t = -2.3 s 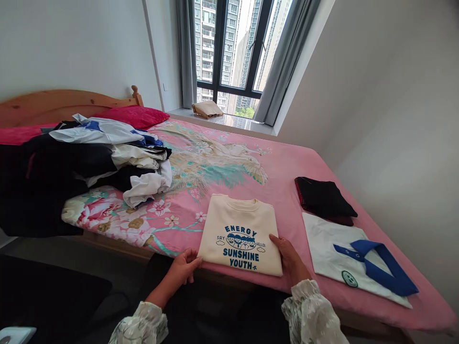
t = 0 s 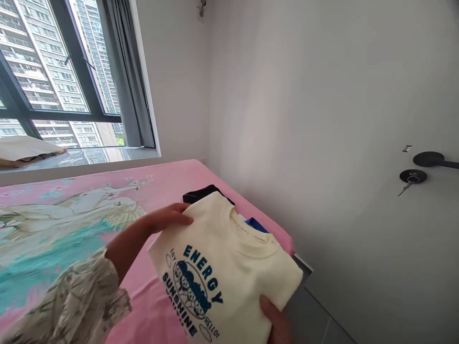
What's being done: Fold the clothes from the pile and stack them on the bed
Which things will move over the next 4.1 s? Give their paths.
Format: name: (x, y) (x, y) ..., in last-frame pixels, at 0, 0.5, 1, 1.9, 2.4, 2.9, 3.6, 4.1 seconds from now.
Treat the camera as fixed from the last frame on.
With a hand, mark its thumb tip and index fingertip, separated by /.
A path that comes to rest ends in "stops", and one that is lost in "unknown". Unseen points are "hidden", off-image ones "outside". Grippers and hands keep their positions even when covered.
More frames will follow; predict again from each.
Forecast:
cream printed T-shirt: (219, 272) (241, 262) (243, 257) (243, 257) (243, 257) (240, 257) (236, 258) (236, 258)
left hand: (187, 212)/(188, 209) (191, 231)/(190, 235) (193, 216)/(193, 221) (189, 210)/(183, 205) (184, 212)/(184, 220) unknown
right hand: (262, 294)/(254, 276) (260, 272)/(265, 270) unknown

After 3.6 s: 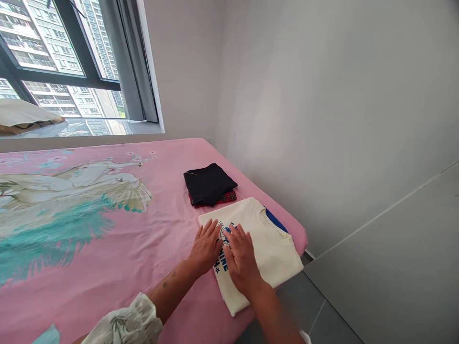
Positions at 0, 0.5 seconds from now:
left hand: (220, 240)/(223, 228) (224, 264)/(215, 236)
right hand: (229, 249)/(225, 233) (258, 236)/(261, 225)

